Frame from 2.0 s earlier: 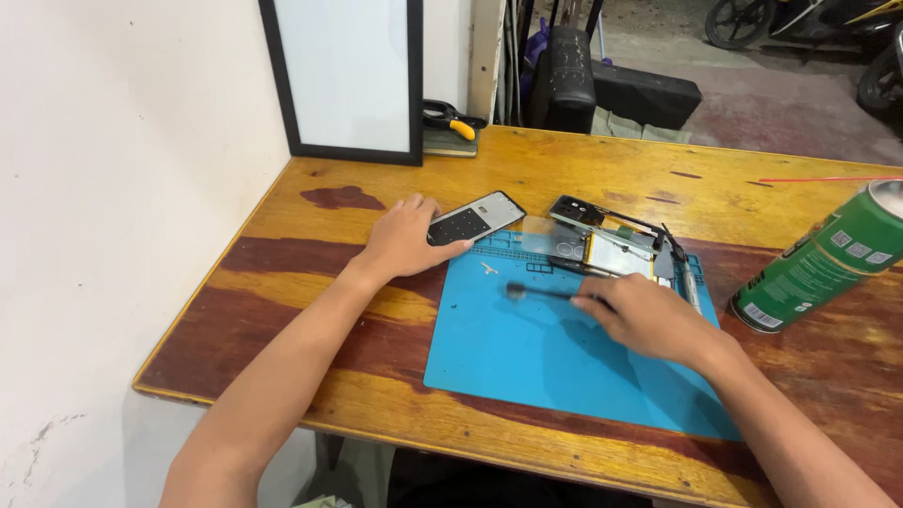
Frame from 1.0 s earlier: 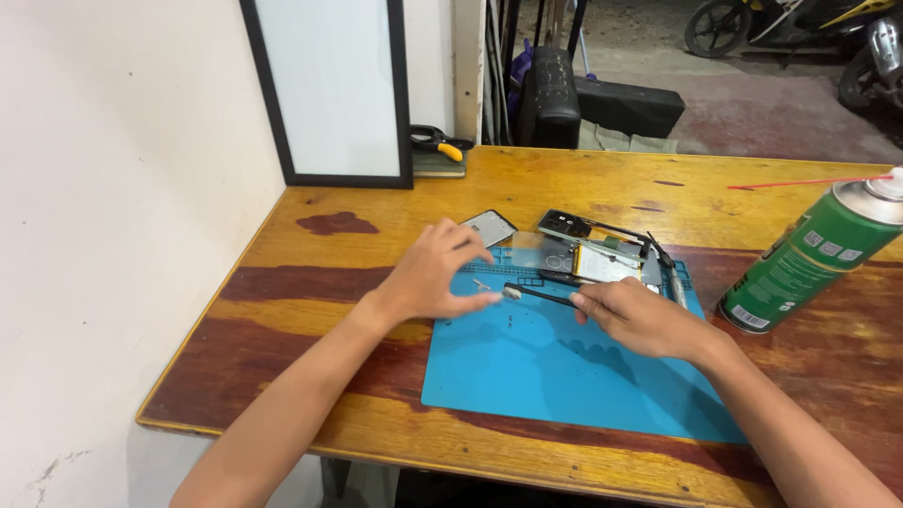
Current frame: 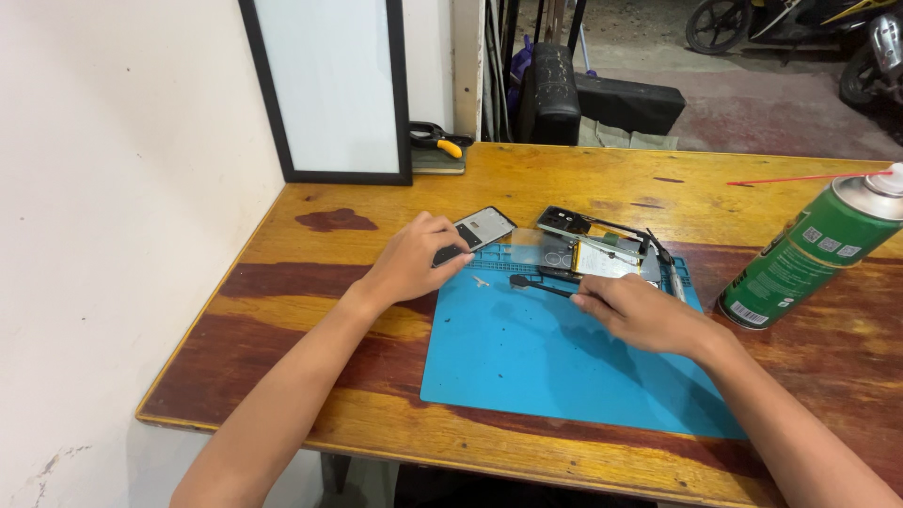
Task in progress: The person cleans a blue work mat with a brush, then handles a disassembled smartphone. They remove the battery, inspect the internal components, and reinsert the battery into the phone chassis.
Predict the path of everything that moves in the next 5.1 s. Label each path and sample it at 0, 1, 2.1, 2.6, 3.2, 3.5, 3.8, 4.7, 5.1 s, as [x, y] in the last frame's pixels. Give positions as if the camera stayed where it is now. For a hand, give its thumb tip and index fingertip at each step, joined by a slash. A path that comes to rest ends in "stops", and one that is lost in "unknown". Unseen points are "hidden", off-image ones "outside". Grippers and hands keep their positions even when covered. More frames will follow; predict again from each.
black toothbrush-style brush: [562, 292] [569, 281] [547, 338] [547, 315] [538, 310] [524, 322] [532, 298] [543, 307] [531, 317]
left hand: [470, 260]/[464, 255] [469, 269]/[462, 264] [460, 318]/[460, 304] [457, 312]/[459, 307] [458, 303]/[452, 301] [454, 305]/[450, 300] [451, 318]/[454, 309] [476, 285]/[473, 281] [474, 291]/[473, 286]
right hand: [575, 300]/[588, 313] [581, 292]/[596, 306] [562, 343]/[576, 354] [561, 320]/[569, 328] [550, 316]/[569, 332] [539, 319]/[553, 330] [537, 303]/[559, 316] [552, 312]/[582, 326] [543, 323]/[564, 334]

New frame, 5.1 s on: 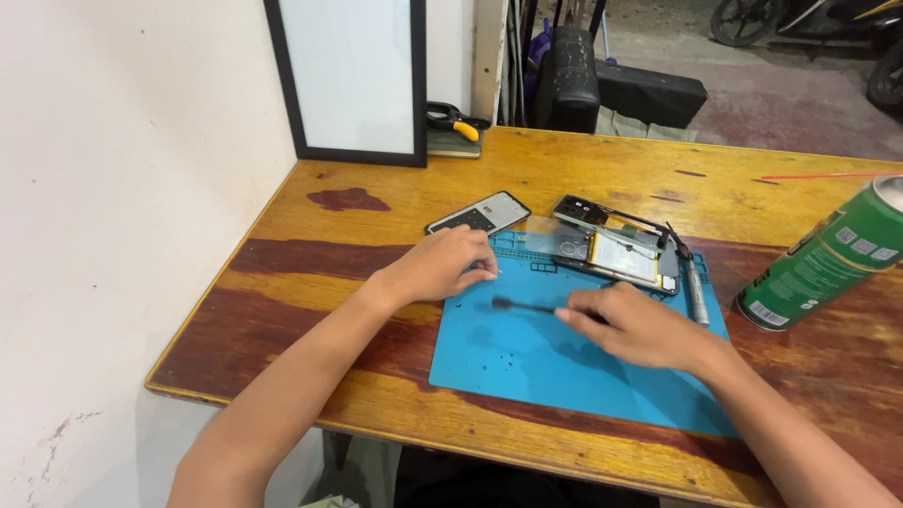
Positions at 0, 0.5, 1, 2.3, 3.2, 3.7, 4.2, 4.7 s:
black toothbrush-style brush: [547, 310] [511, 319] [508, 335] [551, 328] [602, 308] [629, 322] [669, 345] [688, 366]
right hand: [560, 316]/[580, 329] [531, 329]/[513, 314] [525, 342]/[509, 330] [570, 337]/[549, 322] [631, 335]/[596, 295] [665, 354]/[635, 309] [686, 372]/[671, 336] [707, 407]/[698, 364]

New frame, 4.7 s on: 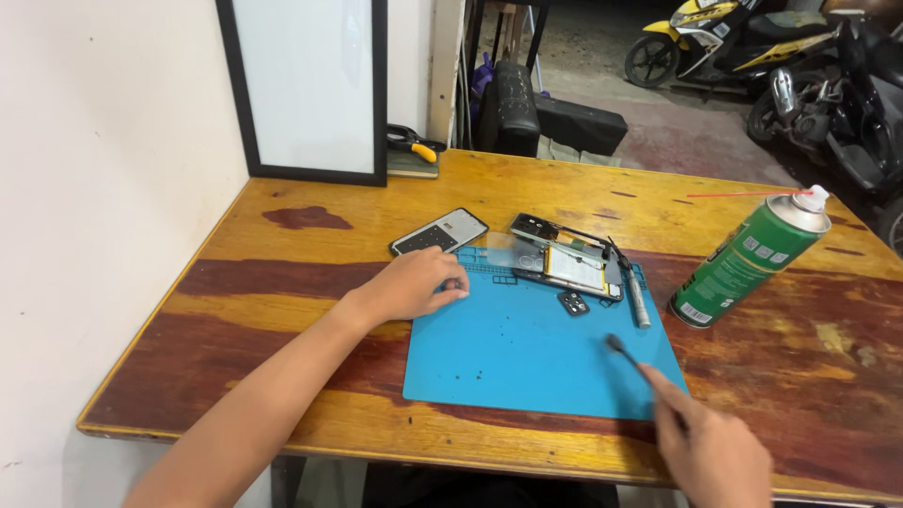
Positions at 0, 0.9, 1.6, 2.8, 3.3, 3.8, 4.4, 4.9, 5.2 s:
black toothbrush-style brush: [642, 371] [562, 436] [567, 422] [585, 404] [661, 381] [661, 358] [610, 369] [569, 398] [621, 374]
right hand: [660, 408]/[650, 368] [590, 461]/[566, 419] [591, 459]/[576, 427] [604, 443]/[589, 405] [670, 410]/[665, 375] [672, 387]/[662, 351] [627, 407]/[616, 370] [591, 429]/[576, 389] [632, 406]/[626, 372]

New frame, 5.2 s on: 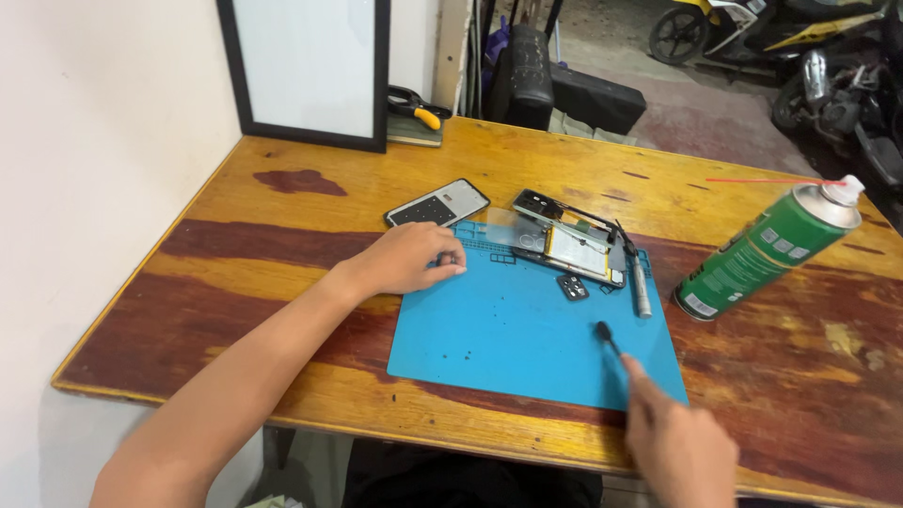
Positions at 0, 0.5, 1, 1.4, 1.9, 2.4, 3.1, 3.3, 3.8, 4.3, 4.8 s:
black toothbrush-style brush: [624, 360] [650, 358] [582, 357] [514, 401] [505, 385] [514, 378] [518, 374] [541, 314] [532, 326] [523, 347] [529, 356]
right hand: [633, 393]/[628, 357] [650, 388]/[646, 351] [592, 392]/[583, 352] [543, 434]/[515, 385] [520, 419]/[504, 373] [538, 420]/[520, 374] [543, 389]/[516, 353] [559, 341]/[539, 306] [548, 342]/[528, 310] [546, 371]/[519, 337] [552, 375]/[532, 343]

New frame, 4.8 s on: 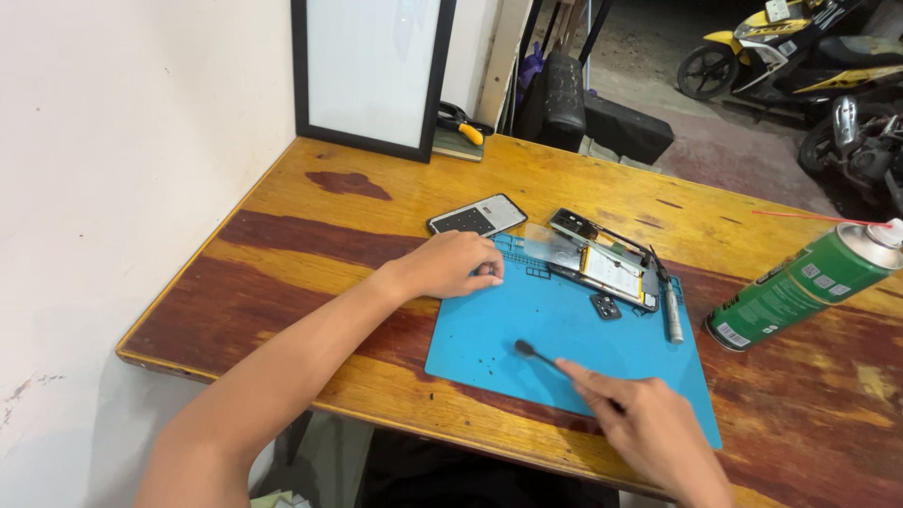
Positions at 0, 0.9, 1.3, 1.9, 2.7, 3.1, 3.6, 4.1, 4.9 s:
black toothbrush-style brush: [562, 368] [542, 401] [563, 404] [736, 466] [552, 407] [616, 427] [557, 360] [539, 373] [535, 344]
right hand: [584, 388]/[564, 355] [563, 423]/[544, 390] [581, 443]/[562, 393] [726, 474]/[714, 432] [577, 445]/[543, 396] [628, 446]/[605, 405] [569, 387]/[550, 348] [553, 391]/[529, 358] [552, 372]/[530, 329]

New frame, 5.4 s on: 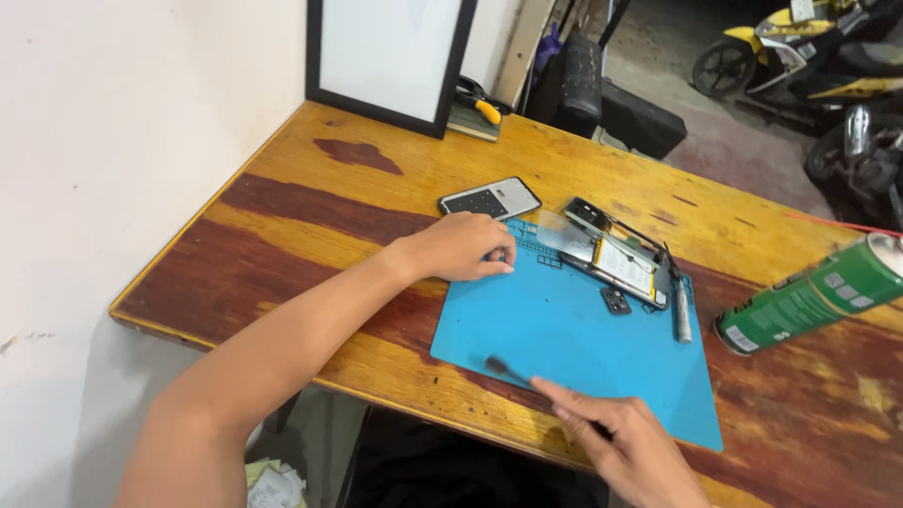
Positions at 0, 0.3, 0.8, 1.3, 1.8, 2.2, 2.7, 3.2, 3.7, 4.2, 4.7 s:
black toothbrush-style brush: [540, 389] [524, 328] [515, 323] [514, 337] [518, 345] [505, 384] [513, 386] [533, 392] [543, 405] [555, 403] [607, 366]
right hand: [553, 404]/[530, 365] [537, 365]/[518, 321] [533, 356]/[513, 316] [538, 368]/[509, 326] [548, 382]/[515, 337] [541, 409]/[500, 367] [535, 404]/[501, 363] [550, 404]/[521, 363] [563, 426]/[531, 382] [578, 423]/[547, 375] [616, 396]/[604, 354]

